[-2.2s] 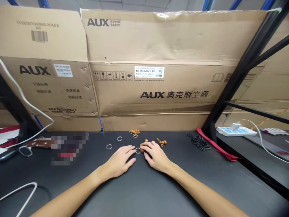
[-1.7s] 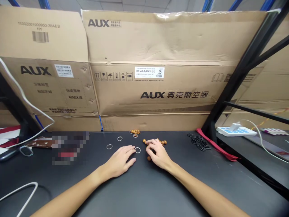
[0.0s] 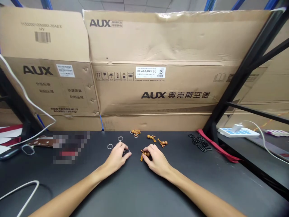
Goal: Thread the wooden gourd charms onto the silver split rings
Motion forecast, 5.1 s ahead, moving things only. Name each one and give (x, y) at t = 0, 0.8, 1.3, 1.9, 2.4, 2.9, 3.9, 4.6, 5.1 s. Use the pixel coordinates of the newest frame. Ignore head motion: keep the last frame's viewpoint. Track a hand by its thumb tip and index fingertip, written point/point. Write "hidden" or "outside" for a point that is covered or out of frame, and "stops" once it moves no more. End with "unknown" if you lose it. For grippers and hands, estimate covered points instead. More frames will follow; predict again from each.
silver split ring: (126, 152) (134, 152) (134, 154) (134, 156) (133, 155) (131, 157) (124, 161) (131, 154) (136, 165)
left hand: (130, 152)/(129, 151) (133, 154)/(136, 154) (134, 156)/(136, 153) (132, 154)/(138, 154) (133, 156)/(135, 153) (133, 157)/(133, 151) (123, 165)/(124, 160) (132, 153)/(129, 158) (135, 153)/(132, 160)

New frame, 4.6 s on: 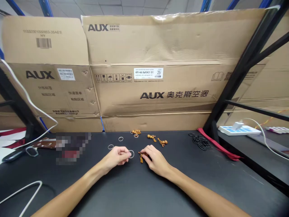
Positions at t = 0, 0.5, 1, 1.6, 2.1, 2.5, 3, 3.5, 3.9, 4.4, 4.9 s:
silver split ring: (131, 154) (136, 165) (138, 165) (135, 155) (133, 154) (134, 155) (136, 158) (136, 157) (137, 156) (137, 158) hidden
left hand: (132, 153)/(129, 157) (135, 153)/(132, 160) (136, 166)/(137, 168) (136, 153)/(134, 160) (134, 151)/(132, 157) (133, 150)/(134, 156) (137, 154)/(135, 163) (137, 155)/(135, 166) (138, 157)/(138, 165) (138, 158)/(136, 167) (139, 161)/(142, 168)
right hand: (144, 155)/(140, 155) (141, 152)/(140, 152) (141, 152)/(140, 152) (140, 153)/(139, 153) (139, 155)/(137, 156) (138, 157)/(140, 157) (137, 158)/(137, 160) (138, 157)/(136, 160) (139, 154)/(139, 157) (139, 155)/(142, 157) (137, 156)/(142, 158)

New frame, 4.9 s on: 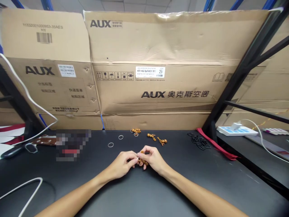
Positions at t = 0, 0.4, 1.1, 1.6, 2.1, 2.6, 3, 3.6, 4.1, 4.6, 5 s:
left hand: (139, 159)/(142, 166) (139, 158)/(140, 165) (138, 160)/(139, 166) (136, 155)/(136, 163) (137, 156)/(138, 162) (137, 158)/(135, 164) (137, 159)/(135, 165) (136, 160)/(137, 163) stops
right hand: (138, 154)/(142, 156) (137, 154)/(141, 156) (137, 156)/(141, 154) (138, 158)/(142, 155) (138, 156)/(139, 159) (140, 156)/(141, 158) (140, 160)/(137, 162) (140, 155)/(140, 159) (140, 154)/(141, 158) (139, 159)/(138, 162) (140, 153)/(140, 157)

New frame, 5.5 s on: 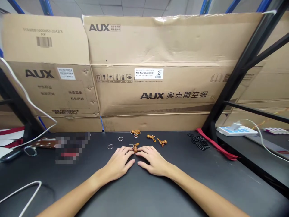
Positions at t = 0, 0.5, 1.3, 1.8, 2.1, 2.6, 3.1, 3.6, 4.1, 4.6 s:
silver split ring: (131, 146) (132, 136) stops
silver split ring: (121, 139) (121, 139) (122, 140) (132, 150) (133, 152) (133, 153) (135, 154) (136, 157) (137, 157) (139, 159)
wooden gourd charm: (136, 148) (135, 139) stops
wooden gourd charm: (151, 137) (151, 137) (151, 137) (148, 139) (139, 152) (145, 154) (140, 157) (140, 159) (140, 160) (142, 157)
right hand: (139, 163)/(136, 155) (140, 161)/(138, 146) (140, 160)/(138, 148) (147, 148)/(147, 144) (143, 155)/(143, 157) (145, 153)/(145, 153) (140, 158)/(139, 156) (139, 158)/(139, 158) (139, 156)/(140, 156) (141, 154)/(139, 153)

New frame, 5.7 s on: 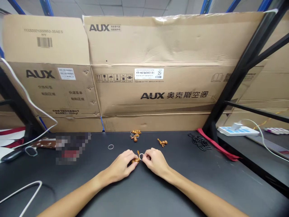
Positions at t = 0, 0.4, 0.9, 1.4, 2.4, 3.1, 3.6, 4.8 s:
silver split ring: (141, 157) (141, 156) (137, 157) (136, 154) (133, 142) stops
silver split ring: (111, 146) (111, 146) (111, 146) (111, 146) (111, 146) (111, 146) (111, 147) (133, 156)
wooden gourd charm: (137, 157) (138, 160) (141, 163) (139, 159) (139, 140) stops
wooden gourd charm: (163, 142) (163, 142) (163, 142) (163, 142) (163, 142) (163, 142) hidden (142, 156)
left hand: (136, 161)/(139, 162) (137, 164)/(142, 164) (137, 157)/(138, 158) (135, 155)/(134, 161) (134, 159)/(137, 151) (133, 158)/(135, 148) (131, 156)/(124, 145) (134, 158)/(132, 158)
right hand: (144, 155)/(146, 162) (144, 154)/(144, 161) (140, 155)/(140, 161) (140, 160)/(140, 160) (140, 160)/(138, 149) (141, 158)/(141, 146) (147, 148)/(152, 138) (142, 159)/(139, 154)

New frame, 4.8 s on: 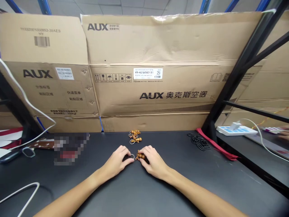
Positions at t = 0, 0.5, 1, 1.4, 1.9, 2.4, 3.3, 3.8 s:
left hand: (133, 159)/(131, 158) (131, 157)/(131, 161) (130, 157)/(131, 161) (134, 155)/(133, 152) (136, 157)/(135, 157) (137, 156)/(133, 158) (139, 161)/(136, 168) (139, 162)/(137, 166)
right hand: (141, 159)/(138, 154) (143, 158)/(141, 157) (143, 156)/(140, 156) (141, 156)/(138, 154) (139, 156)/(138, 154) (138, 156)/(139, 155) (139, 158)/(136, 160) (139, 159)/(136, 162)

